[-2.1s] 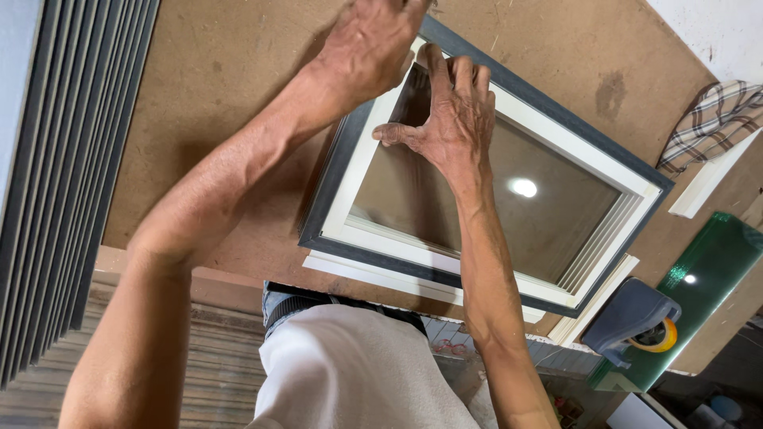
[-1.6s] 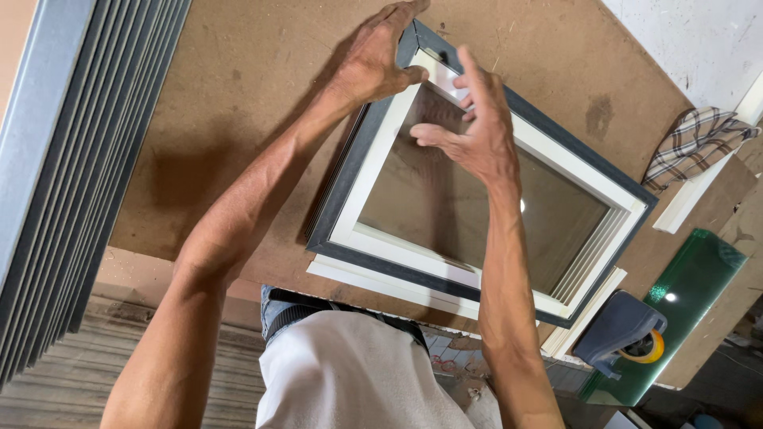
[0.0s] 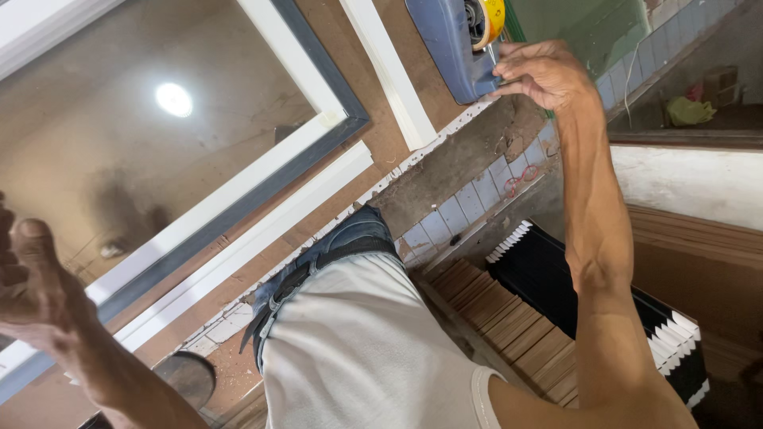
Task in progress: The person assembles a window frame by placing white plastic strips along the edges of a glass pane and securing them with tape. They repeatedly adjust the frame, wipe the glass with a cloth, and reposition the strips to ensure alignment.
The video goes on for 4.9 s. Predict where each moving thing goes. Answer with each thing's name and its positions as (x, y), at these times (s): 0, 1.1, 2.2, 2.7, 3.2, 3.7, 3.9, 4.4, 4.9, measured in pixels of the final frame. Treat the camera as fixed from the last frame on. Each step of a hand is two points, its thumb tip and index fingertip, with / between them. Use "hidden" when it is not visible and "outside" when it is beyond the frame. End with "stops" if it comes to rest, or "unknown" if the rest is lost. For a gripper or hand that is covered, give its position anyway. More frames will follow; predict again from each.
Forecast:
grey window frame with white inner strips: (119, 155) (119, 155) (119, 155) (119, 155) (121, 173) (125, 172) (122, 175) (153, 159) (149, 135)
piece of clear tape: (492, 60) (171, 224) (73, 369) (67, 366) (58, 362) (68, 344) (68, 340) hidden hidden
left hand: (23, 228)/(1, 222) (176, 230)/(179, 212) (63, 376)/(80, 365) (59, 373)/(79, 364) (45, 368)/(7, 382) (79, 335)/(53, 339) (78, 333)/(52, 337) (49, 333)/(20, 335) (85, 330)/outside
right hand: (505, 67)/(499, 62) (186, 206)/(135, 208) (85, 342)/(14, 365) (86, 339)/(55, 370) (74, 356)/(52, 361) (75, 354)/(38, 355) (86, 351)/(42, 346) (93, 344)/(32, 303) (408, 121)/(415, 86)

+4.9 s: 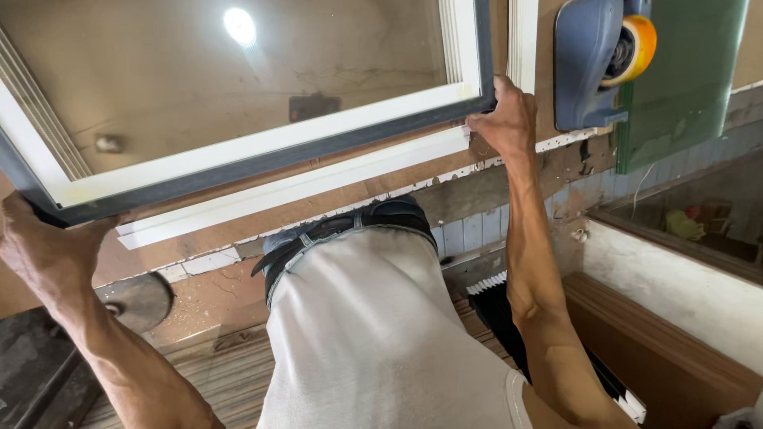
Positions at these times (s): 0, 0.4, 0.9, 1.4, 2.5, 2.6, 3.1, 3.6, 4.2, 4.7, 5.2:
grey window frame with white inner strips: (244, 54) (241, 65) (232, 61) (244, 33) stops
plain grey window frame: hidden hidden hidden hidden outside outside outside (219, 11) (226, 16) (241, 51) (244, 30)
left hand: (115, 211)/(28, 194) (97, 230)/(53, 228) (95, 234)/(51, 233) (150, 227)/(79, 216) outside outside outside (204, 169)/(219, 148) (103, 189)/(32, 180) (149, 160)/(86, 146) (288, 90)/(255, 60)
right hand: (473, 121)/(491, 92) (457, 118)/(479, 92) (457, 124)/(481, 97) (536, 133)/(556, 107) (539, 20)/(550, 1) outside outside (457, 24)/outside (464, 92)/(485, 66) (568, 108)/(603, 69) (647, 170)/(647, 174)

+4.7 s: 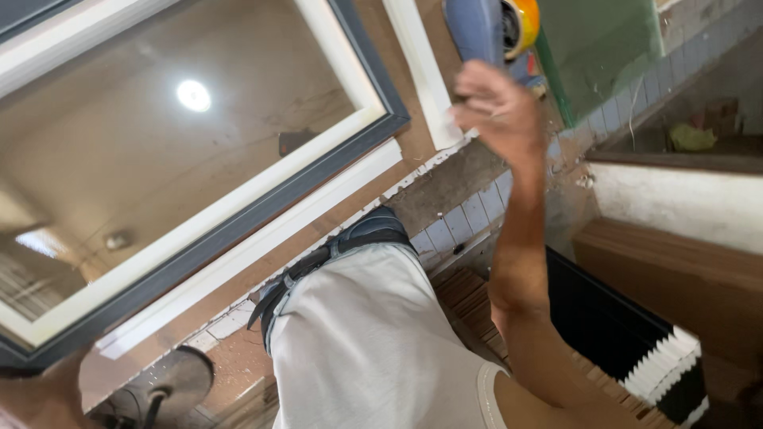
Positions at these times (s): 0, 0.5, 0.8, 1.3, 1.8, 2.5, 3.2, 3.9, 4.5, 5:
plain grey window frame: (155, 161) (141, 148) (141, 148) (141, 148) (141, 148) (141, 148) (142, 141) (123, 153) (120, 151) (123, 133)
clear glass pane: hidden (604, 72) (600, 72) (615, 20) (276, 106) (107, 157) (104, 165) (88, 159) (89, 150) (74, 125)
left hand: (83, 309)/(14, 326) (171, 213)/(124, 202) (236, 204)/(203, 188) (259, 173)/(240, 149) outside outside (74, 324)/outside outside outside outside
right hand: (465, 118)/(486, 69) (598, 127)/(601, 129) (617, 114)/(614, 118) (746, 110)/(717, 120) (581, 1)/(573, 25) (327, 55)/(321, 23) (334, 59)/(334, 30) (360, 111)/(357, 73) outside outside

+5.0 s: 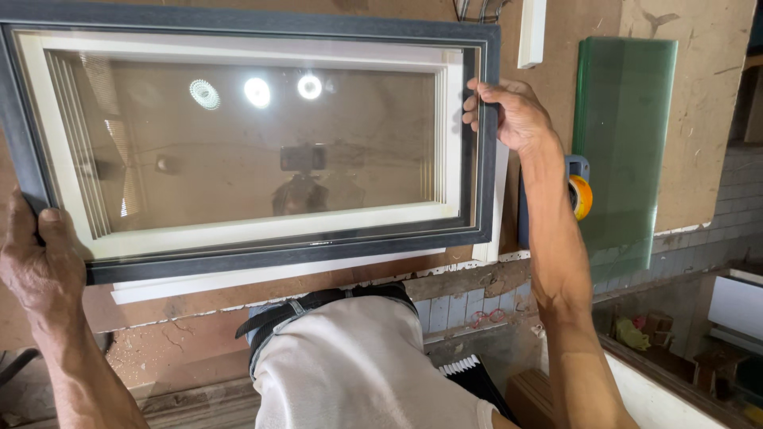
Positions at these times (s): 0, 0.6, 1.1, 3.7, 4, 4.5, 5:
plain grey window frame: (262, 137) (261, 134) (266, 144) (271, 135) (255, 129) (248, 100) (248, 100)
clear glass pane: (262, 137) (261, 129) (268, 141) (292, 126) (270, 123) (313, 139) (89, 149)
left hand: (44, 205)/(39, 181) (47, 203)/(43, 182) (335, 47)/(327, 3) (489, 116)/(474, 102) (469, 156)/(467, 128) (525, 150)/(506, 108) (97, 145)/(102, 156)
right hand: (487, 91)/(480, 88) (484, 74)/(471, 77) (489, 61)/(480, 59) (484, 204)/(472, 169) (483, 196)/(480, 172) (405, 254)/(396, 187) (318, 237)/(324, 108)

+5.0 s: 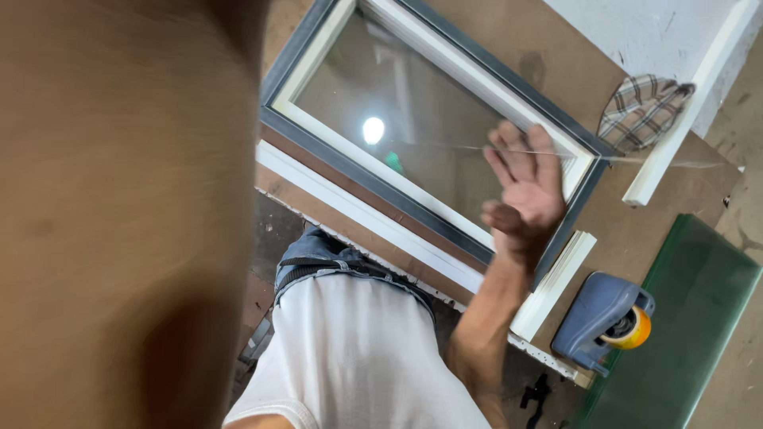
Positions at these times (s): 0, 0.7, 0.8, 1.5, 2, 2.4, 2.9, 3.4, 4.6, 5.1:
plain grey window frame: (423, 129) (423, 129) (423, 129) (423, 129) (423, 129) (416, 115) (429, 132) (418, 102) (407, 117) (445, 125)
clear glass pane: (405, 77) (373, 88) (385, 99) (426, 114) (421, 118) (415, 115) (425, 123) (428, 98) (450, 112) (499, 129)
left hand: (397, 80)/(375, 89) outside/(270, 19) outside/(271, 14) (318, 75)/(298, 37) (314, 79)/(300, 42) (301, 59)/(290, 26) (287, 94)/(280, 54) (275, 76)/(264, 43) (479, 70)/(488, 48) unknown
right hand: (505, 201)/(556, 132) (514, 196)/(550, 169) (524, 195)/(566, 176) (577, 181)/(602, 163) (568, 191)/(593, 174) (571, 192)/(596, 174) (575, 194)/(595, 176) (566, 186)/(600, 167) (593, 185)/(589, 182) (580, 232)/(566, 227)

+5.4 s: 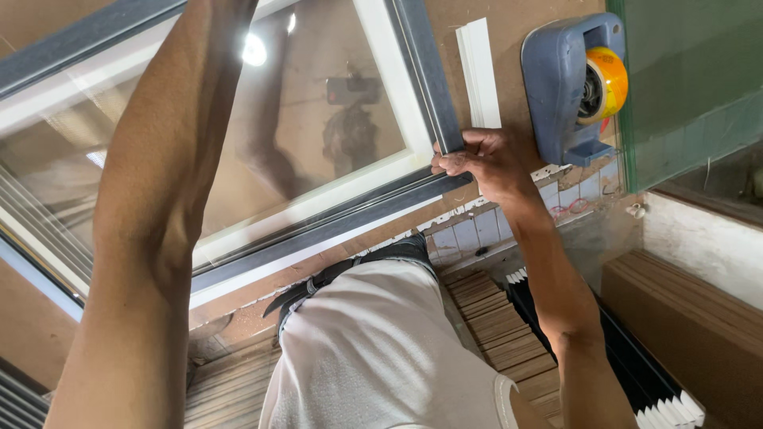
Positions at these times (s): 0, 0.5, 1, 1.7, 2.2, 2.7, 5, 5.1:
plain grey window frame: (221, 131) (213, 165) (212, 164) (213, 161) (211, 165) (218, 166) (118, 164) (111, 163)
clear glass pane: (232, 131) (207, 166) (201, 163) (202, 160) (200, 164) (207, 164) (170, 151) (164, 148)
right hand: (447, 163)/(442, 152) outside outside outside outside outside unknown

